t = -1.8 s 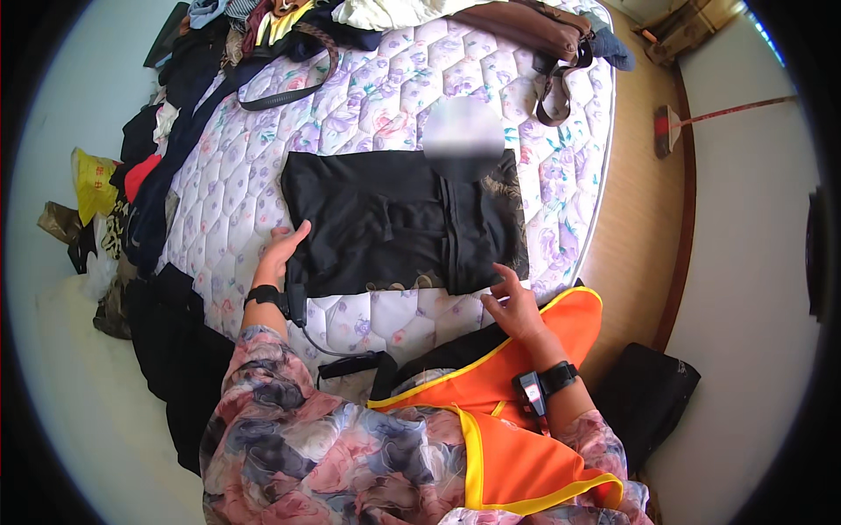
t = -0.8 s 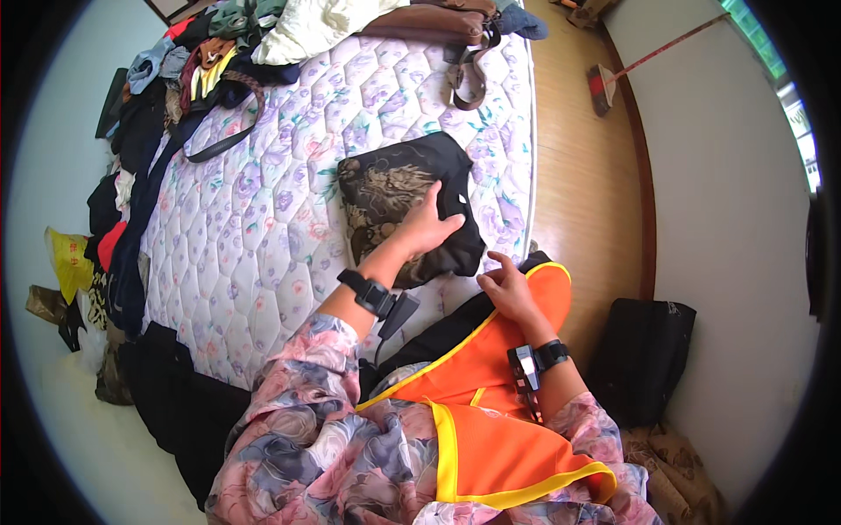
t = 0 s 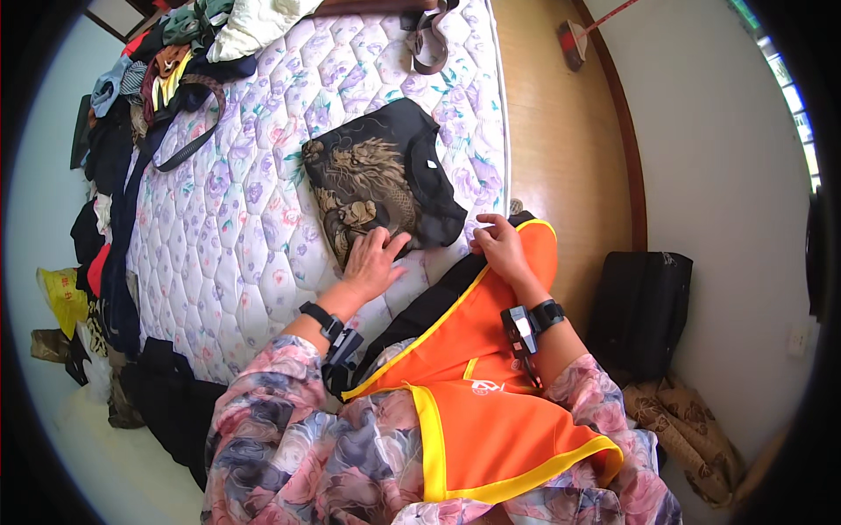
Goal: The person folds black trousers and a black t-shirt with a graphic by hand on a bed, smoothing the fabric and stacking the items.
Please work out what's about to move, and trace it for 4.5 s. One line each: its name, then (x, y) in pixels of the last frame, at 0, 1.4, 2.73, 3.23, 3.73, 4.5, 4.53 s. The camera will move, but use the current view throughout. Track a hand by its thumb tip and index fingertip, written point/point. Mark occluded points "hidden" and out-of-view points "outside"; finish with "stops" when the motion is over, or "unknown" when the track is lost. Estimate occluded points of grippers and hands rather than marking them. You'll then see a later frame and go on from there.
black t-shirt with gold dragon graphic: (381, 181) (386, 189) (390, 181) (235, 226) (164, 460) (235, 462) (235, 461)
left hand: (403, 267)/(405, 237) (324, 153)/(296, 161) (364, 195)/(369, 192) (199, 222)/(208, 203) (167, 492)/(158, 477) (262, 506)/(249, 504) (261, 507)/(251, 508)

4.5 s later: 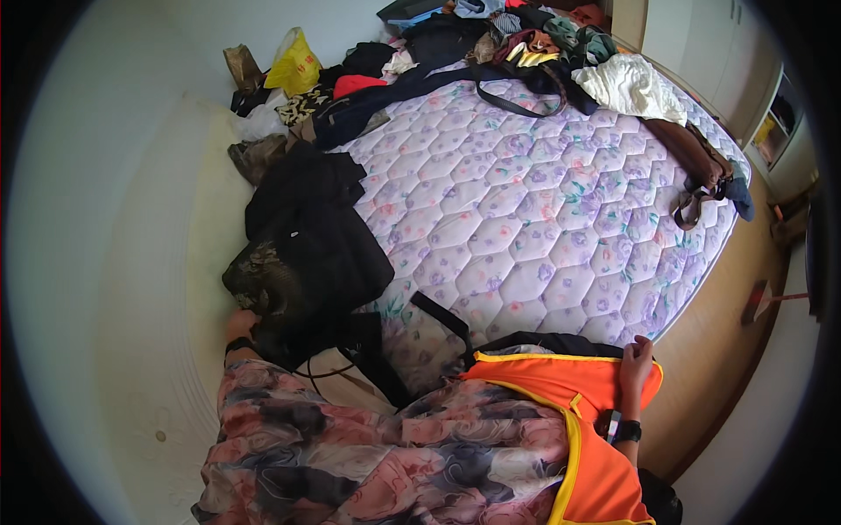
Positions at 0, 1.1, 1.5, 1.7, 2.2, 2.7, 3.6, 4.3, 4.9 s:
dark navy trousers: (565, 87) (565, 87) (565, 87) (565, 87) (560, 80) (579, 102) (631, 239) (662, 282) (688, 347)
left hand: (252, 314)/(243, 306) (502, 204)/(506, 193) (571, 176)/(570, 163) (584, 145)/(572, 131) (584, 110)/(569, 102) (580, 144)/(577, 137) (590, 261)/(589, 257) (625, 361)/(633, 353) (611, 420)/(622, 418)
right hand: (630, 346)/(636, 339) (619, 350)/(626, 347) (606, 308)/(614, 307) (602, 304)/(610, 308) (596, 310)/(605, 316) (597, 308)/(608, 313) (676, 377)/(675, 369) (684, 351)/(690, 344) (707, 395)/(710, 388)

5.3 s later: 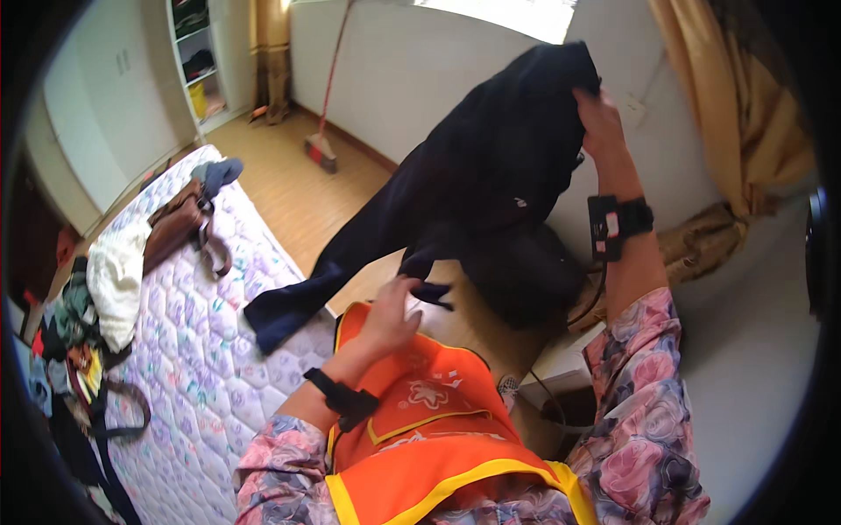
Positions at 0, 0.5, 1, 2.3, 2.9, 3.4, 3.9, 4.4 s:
dark navy trousers: (480, 171) (549, 202) (508, 183) (498, 204) (548, 158) (557, 182) (505, 181) (503, 165)
left hand: (419, 310)/(418, 278) (545, 96)/(530, 73) (488, 25)/(485, 25) (423, 56)/(418, 51) outside (538, 26)/(552, 0) (417, 142)/(418, 152) (422, 187)/(432, 182)
right hand: (562, 88)/(555, 76) (543, 92)/(529, 78) (553, 210)/(531, 181) (628, 167)/(614, 157) (679, 109)/(682, 86) (600, 80)/(574, 48) (566, 39)/(558, 13) (606, 4)/outside

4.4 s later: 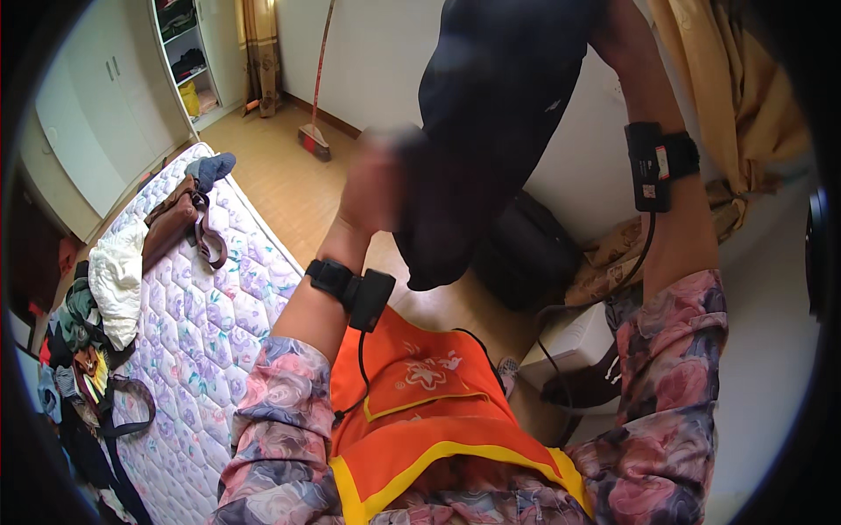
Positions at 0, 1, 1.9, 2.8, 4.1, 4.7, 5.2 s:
dark navy trousers: (486, 131) (542, 146) (466, 131) (157, 395) (234, 385) (203, 382) (229, 389)
left hand: (413, 160)/(424, 154) (431, 165)/(433, 145) (351, 121)/(353, 118) (161, 401)/(167, 391) (220, 403)/(216, 400) (216, 316)/(219, 308) (301, 355)/(292, 342)
right hand: outside (665, 16)/(641, 2) outside (69, 376)/(88, 364) (303, 304)/(321, 295) (274, 292)/(269, 285) (300, 302)/(315, 308)

